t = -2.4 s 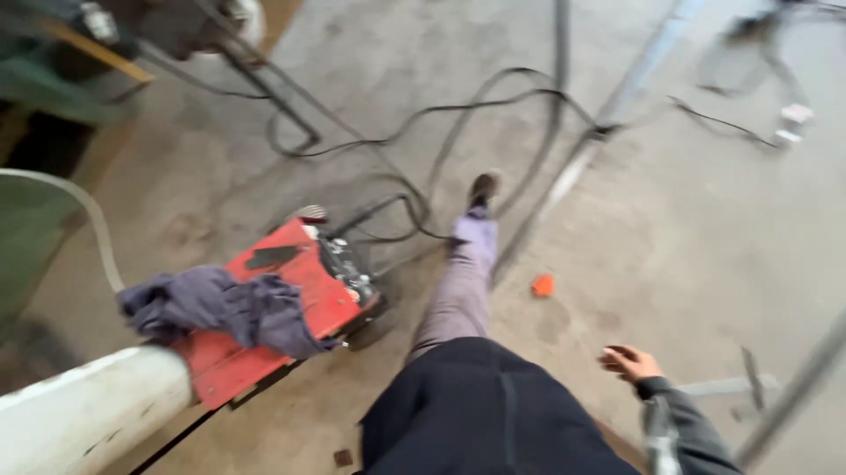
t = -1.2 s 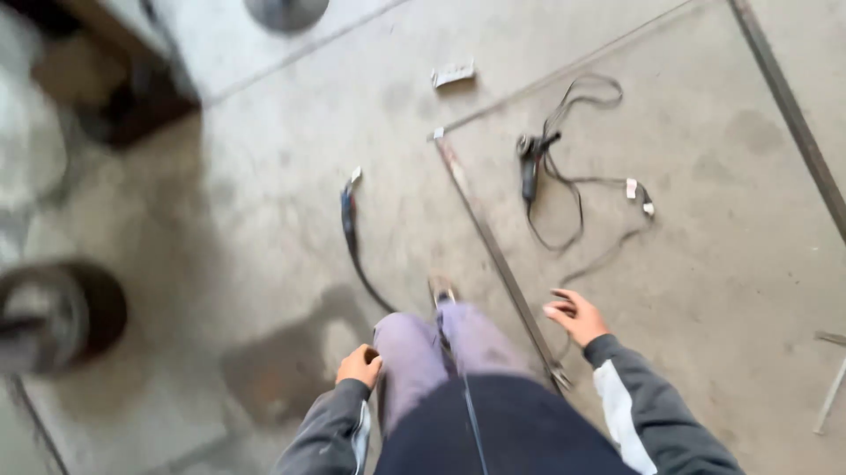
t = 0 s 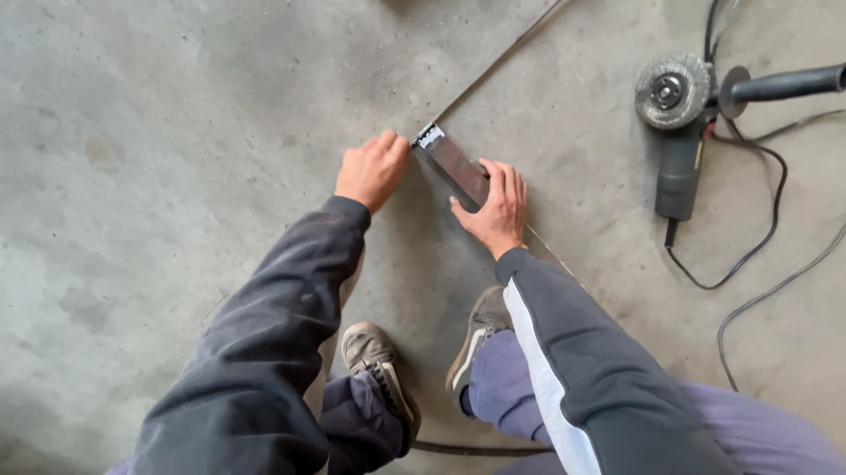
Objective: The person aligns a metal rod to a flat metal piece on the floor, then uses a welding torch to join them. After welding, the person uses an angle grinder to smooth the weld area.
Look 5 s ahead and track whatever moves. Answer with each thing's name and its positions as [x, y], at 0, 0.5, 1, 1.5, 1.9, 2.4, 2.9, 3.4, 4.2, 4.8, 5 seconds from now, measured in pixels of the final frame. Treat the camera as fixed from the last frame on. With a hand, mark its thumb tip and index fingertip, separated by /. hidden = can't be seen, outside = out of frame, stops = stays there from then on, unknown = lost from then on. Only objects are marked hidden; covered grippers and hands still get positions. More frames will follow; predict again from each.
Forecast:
left hand: [403, 151]/[395, 149] [403, 156]/[396, 153] [415, 161]/[404, 152] [412, 164]/[396, 158] [408, 172]/[395, 159] [408, 169]/[395, 162] [424, 167]/[401, 119] stops
right hand: [452, 201]/[478, 160] [459, 195]/[477, 169] [454, 194]/[479, 169] [451, 192]/[480, 169] [429, 179]/[465, 147] [484, 91]/[489, 84] [478, 85]/[476, 83] stops

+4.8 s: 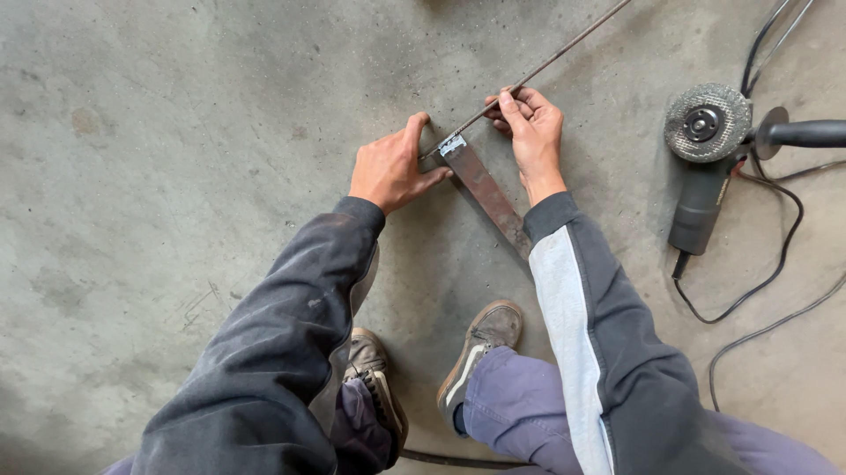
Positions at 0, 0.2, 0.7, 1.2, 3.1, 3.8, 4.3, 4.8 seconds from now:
welding torch with blue and black handle: hidden hidden hidden hidden [235, 321] [130, 238] [197, 153] [219, 160]
long thin metal rod: [529, 78] [529, 77] [614, 7] outside [582, 29] [565, 49] [537, 71] [562, 53]
left hand: [440, 173]/[422, 120] [434, 175]/[422, 118] [429, 176]/[433, 103] [441, 185]/[434, 115] [241, 394]/[230, 380] [109, 264]/[194, 228] [238, 184]/[237, 145] [253, 181]/[260, 154]

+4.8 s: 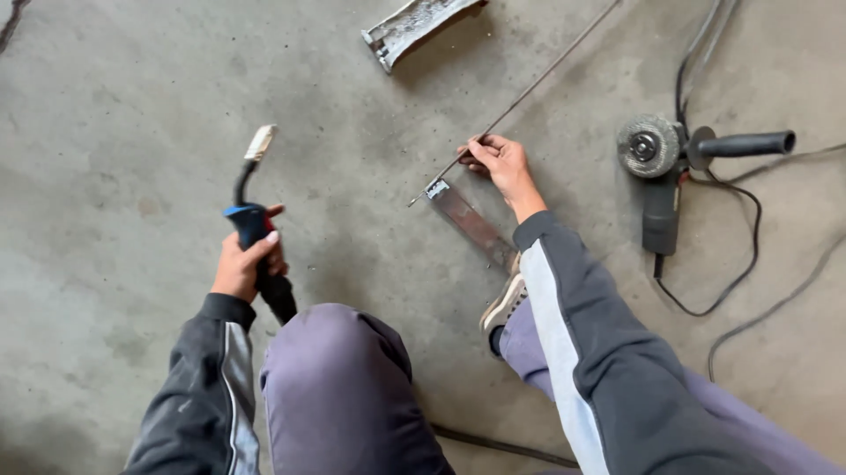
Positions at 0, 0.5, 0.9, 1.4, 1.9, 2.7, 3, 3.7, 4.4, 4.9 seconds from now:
welding torch with blue and black handle: [249, 222] [349, 227] [367, 235] [375, 233] [352, 228] [381, 194] [375, 193] [380, 192] [306, 184] [308, 201]
long thin metal rod: [517, 100] [509, 113] [508, 117] [500, 120] [491, 131] [486, 137] [484, 139] [492, 130] stops
left hand: [277, 235]/[280, 212] [343, 227]/[369, 244] [356, 235]/[392, 230] [373, 229]/[376, 259] [343, 227]/[345, 263] [381, 184]/[368, 227] [375, 181]/[361, 228] [381, 181]/[349, 225] [296, 173]/[294, 219] [300, 190]/[312, 227]

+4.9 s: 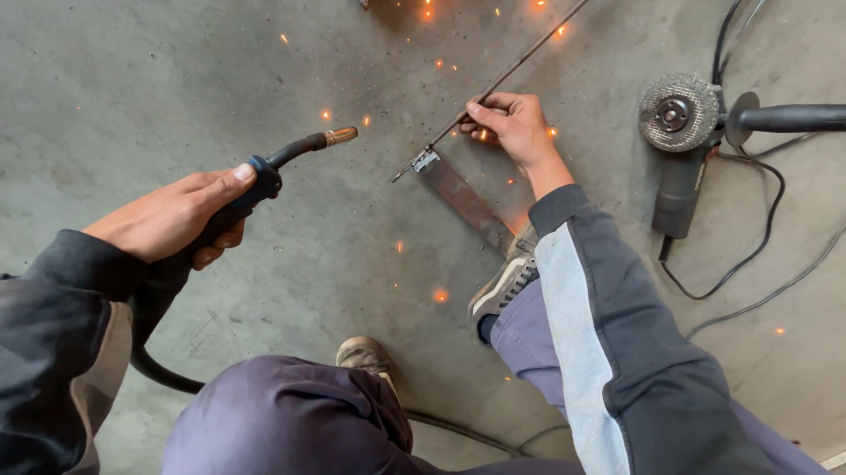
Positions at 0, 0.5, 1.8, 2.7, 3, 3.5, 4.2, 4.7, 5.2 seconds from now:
welding torch with blue and black handle: [259, 179] [279, 184] [344, 174] [316, 165] [277, 182] [307, 184] [344, 186] [336, 186] [337, 193]
long thin metal rod: [492, 90] [492, 89] [472, 109] [475, 106] [480, 100] [477, 103] [468, 115] [465, 113] [471, 108]
left hand: [246, 167]/[266, 212] [269, 173]/[290, 216] [340, 162]/[326, 212] [309, 151]/[327, 192] [268, 169]/[285, 216] [297, 169]/[310, 219] [339, 175]/[336, 218] [332, 177]/[328, 219] [332, 185]/[335, 219]
right hand: [472, 109]/[467, 112] [473, 107]/[466, 112] [505, 84]/[469, 114] [492, 89]/[494, 115] [479, 99]/[472, 110] stops

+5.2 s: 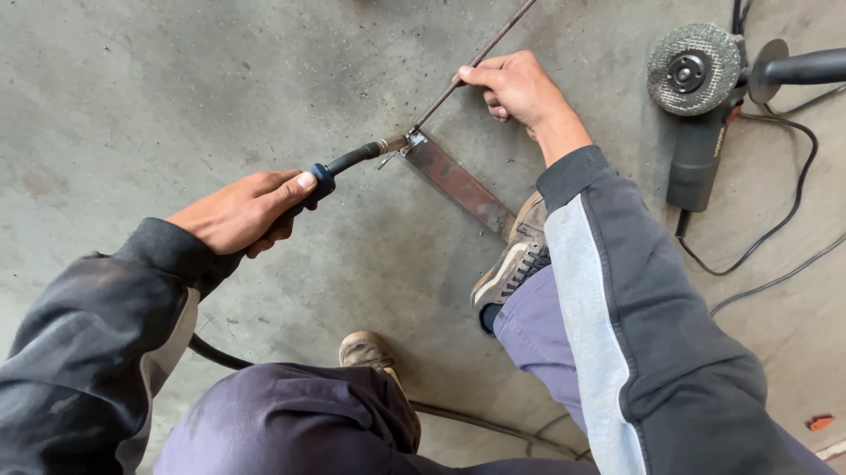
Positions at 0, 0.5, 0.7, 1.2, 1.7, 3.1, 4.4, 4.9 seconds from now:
welding torch with blue and black handle: [315, 183] [321, 175] [321, 172] [323, 172] [317, 168] [287, 186] [304, 188] [313, 181]
long thin metal rod: [457, 82] [458, 84] [459, 84] [460, 85] [462, 83] [457, 68] [459, 57] [456, 59]
left hand: [307, 175]/[316, 212] [316, 165]/[314, 209] [318, 162]/[312, 209] [316, 163]/[307, 207] [308, 160]/[310, 201] [275, 177]/[294, 217] [292, 174]/[313, 216] [301, 173]/[316, 212]
right hand: [466, 71]/[459, 85] [466, 72]/[458, 84] [465, 72]/[459, 84] [476, 72]/[469, 73] [469, 70]/[462, 84] [466, 66]/[462, 79] [479, 57]/[466, 65] [478, 58]/[467, 61]

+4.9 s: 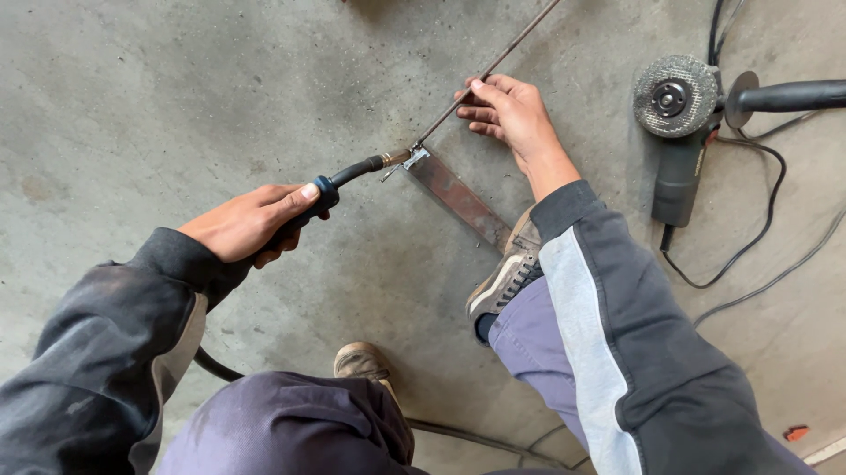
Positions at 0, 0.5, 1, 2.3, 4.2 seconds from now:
welding torch with blue and black handle: [320, 194] [320, 192] [264, 235] [165, 181] [204, 330]
long thin metal rod: [472, 87] [472, 92] [448, 45] stops
left hand: [311, 185]/[322, 223] [313, 182]/[321, 223] [257, 235]/[240, 276] [137, 200]/[98, 160] [227, 344]/[260, 294]
right hand: [478, 82]/[468, 85] [468, 98]/[460, 104] [625, 254]/[627, 245] [530, 111]/[577, 61] [527, 118]/[578, 66]

